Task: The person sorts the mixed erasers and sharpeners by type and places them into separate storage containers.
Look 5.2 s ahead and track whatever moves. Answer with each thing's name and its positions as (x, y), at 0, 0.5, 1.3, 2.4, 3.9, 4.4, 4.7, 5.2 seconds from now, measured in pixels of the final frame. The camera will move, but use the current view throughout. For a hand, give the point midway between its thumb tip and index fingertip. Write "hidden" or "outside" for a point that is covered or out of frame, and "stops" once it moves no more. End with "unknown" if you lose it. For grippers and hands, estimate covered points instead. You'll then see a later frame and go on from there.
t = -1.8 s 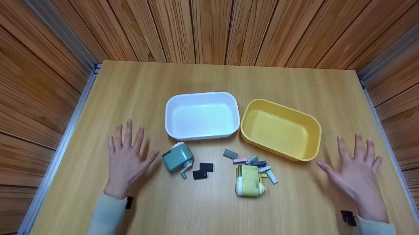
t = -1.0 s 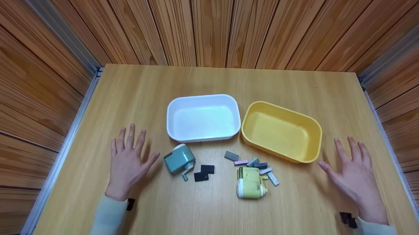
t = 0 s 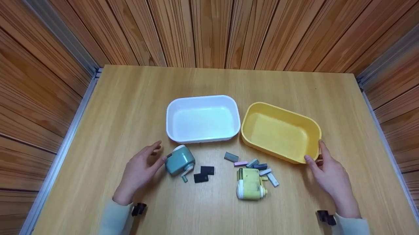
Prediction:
teal crank pencil sharpener: (180, 161) (180, 161) (180, 161) (177, 160) (177, 137) (186, 124) (191, 112) (202, 105)
left hand: (167, 149) (178, 158) (179, 161) (176, 161) (176, 139) (185, 125) (190, 115) (200, 107)

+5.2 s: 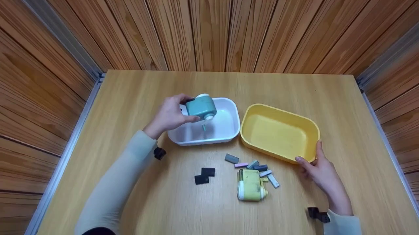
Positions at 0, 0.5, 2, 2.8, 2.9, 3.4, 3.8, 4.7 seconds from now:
teal crank pencil sharpener: (202, 107) (214, 105) (224, 118) stops
left hand: (200, 110) (214, 106) (224, 117) (223, 117) (223, 117) (224, 118) (229, 128) (237, 156)

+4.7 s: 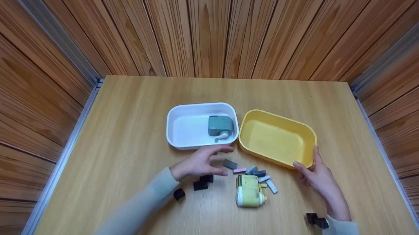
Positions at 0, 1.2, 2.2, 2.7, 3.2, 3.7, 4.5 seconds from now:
yellow crank pencil sharpener: (249, 191) (249, 191) (250, 191) (250, 191) (248, 183) (233, 163) (208, 129)
left hand: (236, 161) (248, 186) (251, 190) (251, 190) (247, 183) (234, 163) (208, 129)

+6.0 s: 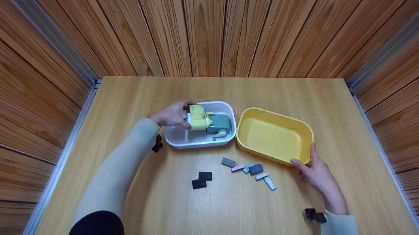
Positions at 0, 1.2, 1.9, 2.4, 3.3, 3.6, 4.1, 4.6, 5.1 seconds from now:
yellow crank pencil sharpener: (198, 117) (194, 127) stops
left hand: (197, 117) (195, 127) (193, 125) (190, 125) (172, 132) (170, 134) (171, 134) (176, 134) (176, 134)

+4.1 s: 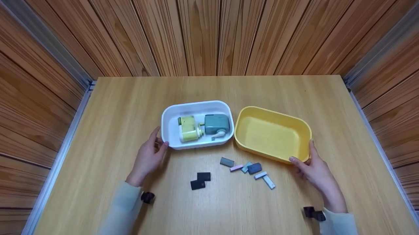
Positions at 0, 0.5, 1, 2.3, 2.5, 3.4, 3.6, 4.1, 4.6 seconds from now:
right hand: (305, 148) (305, 148) (305, 149) (297, 166) (285, 172) (269, 180) (268, 180) (270, 178) (272, 180)

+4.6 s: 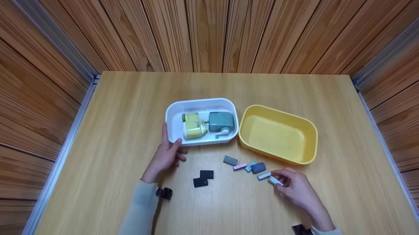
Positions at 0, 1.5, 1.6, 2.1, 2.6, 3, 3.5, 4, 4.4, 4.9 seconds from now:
pale blue eraser: (276, 181) (281, 164) (281, 163) (279, 146) (276, 133) (272, 122) (264, 116) (257, 118) (256, 117) (253, 126)
right hand: (276, 180) (282, 163) (282, 162) (280, 145) (276, 133) (273, 123) (264, 117) (259, 117) (257, 118) (254, 125)

